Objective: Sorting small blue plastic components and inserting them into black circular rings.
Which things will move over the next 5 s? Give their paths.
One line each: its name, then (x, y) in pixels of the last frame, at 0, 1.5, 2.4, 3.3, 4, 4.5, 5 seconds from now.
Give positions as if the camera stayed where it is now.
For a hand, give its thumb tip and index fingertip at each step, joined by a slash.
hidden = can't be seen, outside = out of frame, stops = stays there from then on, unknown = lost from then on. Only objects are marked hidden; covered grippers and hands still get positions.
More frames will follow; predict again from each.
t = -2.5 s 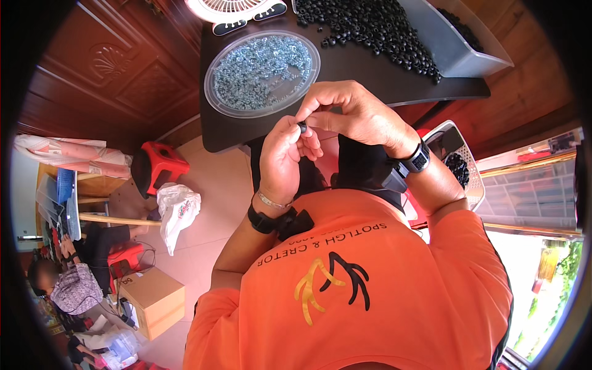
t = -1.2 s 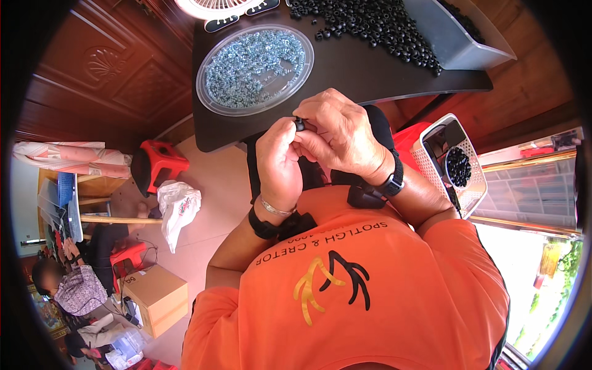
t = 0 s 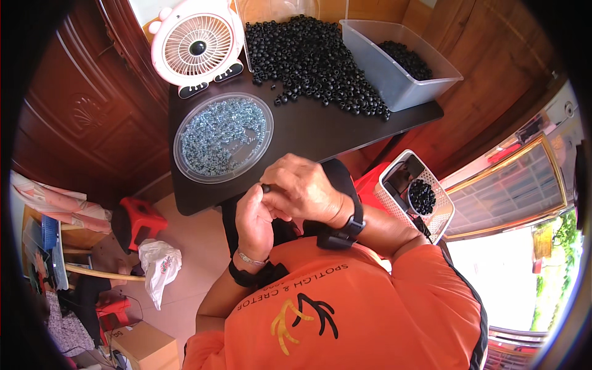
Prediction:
black plastic ring: hidden hidden (241, 184) (216, 143) (202, 145) (199, 148) (221, 136)
left hand: (252, 187)/(278, 192) (268, 183)/(286, 186) (235, 188)/(252, 187) (216, 146)/(215, 149) (198, 146)/(207, 147) (193, 151)/(205, 150) (211, 138)/(227, 139)
right hand: (269, 191)/(271, 177) (309, 150)/(304, 144) (246, 183)/(247, 185) (222, 144)/(219, 141) (239, 137)/(234, 136) (228, 136)/(222, 135) (215, 127)/(209, 129)

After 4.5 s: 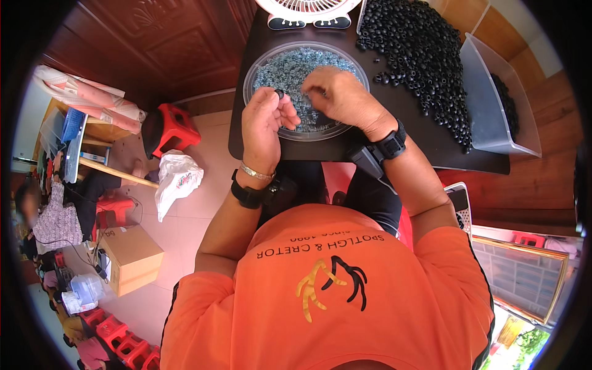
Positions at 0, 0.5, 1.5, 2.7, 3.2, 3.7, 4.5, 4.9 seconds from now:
black plastic ring: (279, 93) (311, 92) (272, 95) (329, 45) (329, 50) (339, 54) stops
left hand: (272, 95)/(285, 98) (299, 90)/(316, 98) (262, 95)/(278, 101) (320, 40)/(336, 52) (319, 46)/(329, 55) (328, 48)/(339, 59) (330, 48)/(341, 57) (332, 51)/(341, 60)
right hand: (314, 92)/(308, 88) (308, 80)/(299, 78) (320, 108)/(318, 100) (343, 47)/(343, 43) (344, 55)/(339, 49) (354, 48)/(349, 43) (352, 48)/(349, 44) (347, 54)/(344, 46)

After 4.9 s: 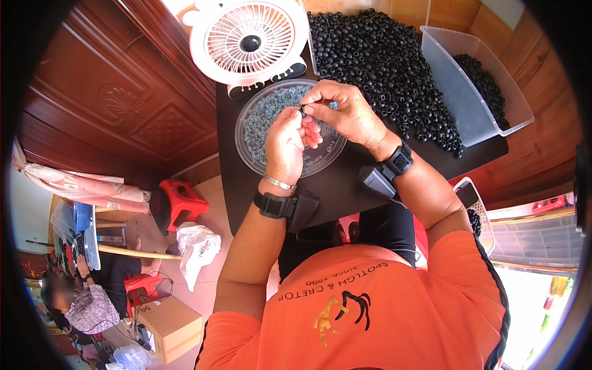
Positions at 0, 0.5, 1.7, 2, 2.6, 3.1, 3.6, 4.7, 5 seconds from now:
right hand: (308, 111)/(303, 103) (305, 120)/(302, 102) (309, 107)/(305, 106) (310, 105)/(306, 102) (302, 123)/(299, 105) (309, 121)/(308, 107) (303, 123)/(301, 105) (457, 15)/(467, 5) (372, 102)/(372, 99)

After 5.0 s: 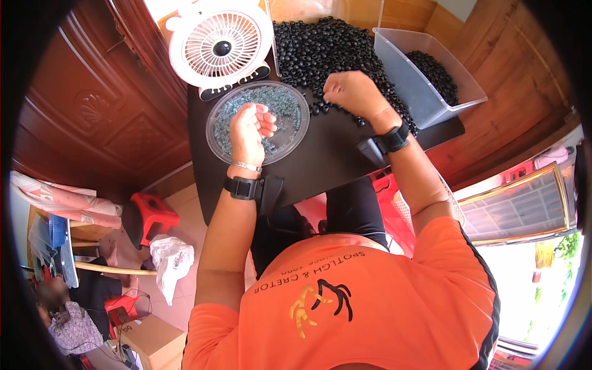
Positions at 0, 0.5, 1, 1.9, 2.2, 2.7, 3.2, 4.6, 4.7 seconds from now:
black plastic ring: hidden (306, 97) (264, 105) (246, 109) (258, 108) (251, 105) (262, 105) stops
left hand: (251, 105)/(263, 110) (253, 103)/(266, 108) (257, 105)/(266, 108) (244, 108)/(248, 109) (251, 109)/(259, 110) (243, 106)/(254, 109) (255, 105)/(266, 110) (250, 107)/(259, 110) (250, 107)/(259, 110)
right hand: (330, 95)/(329, 93) (313, 99)/(310, 94) (269, 109)/(262, 99) (270, 111)/(272, 111) (264, 99)/(264, 102) (263, 97)/(262, 102) (264, 93)/(260, 97) (315, 97)/(310, 96) (315, 97)/(309, 96)

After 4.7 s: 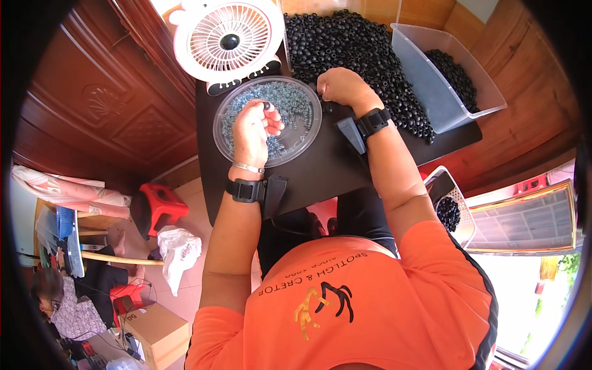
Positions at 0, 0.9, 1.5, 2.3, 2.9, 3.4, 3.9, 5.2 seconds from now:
black plastic ring: (267, 105) (274, 103) (272, 104) (280, 109) (267, 104) (270, 108) hidden hidden
black plastic ring cap: hidden (271, 94) (275, 97) (280, 103) (267, 99) (272, 106) hidden hidden
left hand: (259, 105)/(269, 108) (266, 103)/(277, 108) (264, 103)/(275, 109) (273, 105)/(280, 115) (258, 102)/(270, 103) (259, 103)/(271, 105) (268, 101)/(281, 101) (264, 105)/(275, 109)
right hand: (328, 94)/(323, 93) (276, 92)/(267, 90) (279, 95)/(271, 92) (286, 103)/(279, 99) (269, 115)/(269, 96) (273, 113)/(275, 103) (414, 23)/(423, 18) (320, 108)/(320, 101)

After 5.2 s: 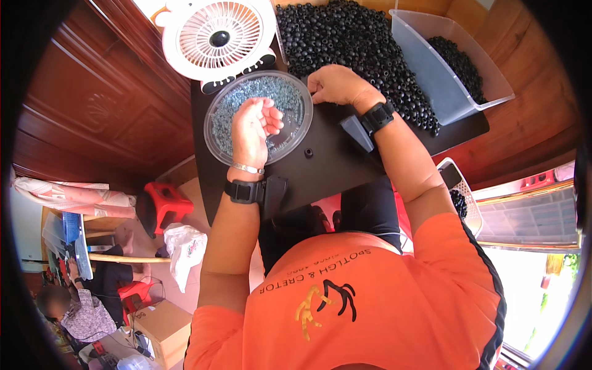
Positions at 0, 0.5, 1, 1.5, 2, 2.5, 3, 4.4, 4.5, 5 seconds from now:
black plastic ring: hidden (293, 78) (277, 99) (271, 101) (246, 99) (248, 98) (253, 100) (267, 100) (267, 99) (271, 102)
left hand: (256, 102)/(268, 104) (258, 98)/(270, 101) (268, 100)/(279, 100) (263, 101)/(273, 102) (239, 98)/(250, 100) (240, 98)/(251, 101) (245, 99)/(255, 101) (257, 100)/(268, 104) (260, 99)/(272, 105) (264, 102)/(275, 107)
right hand: (317, 101)/(317, 93) (297, 87)/(295, 75) (280, 106)/(277, 93) (276, 108)/(273, 93) (283, 111)/(279, 108) (282, 120)/(278, 117) (278, 103)/(278, 100) (274, 90)/(273, 88) (274, 90)/(273, 89) (275, 95)/(275, 93)

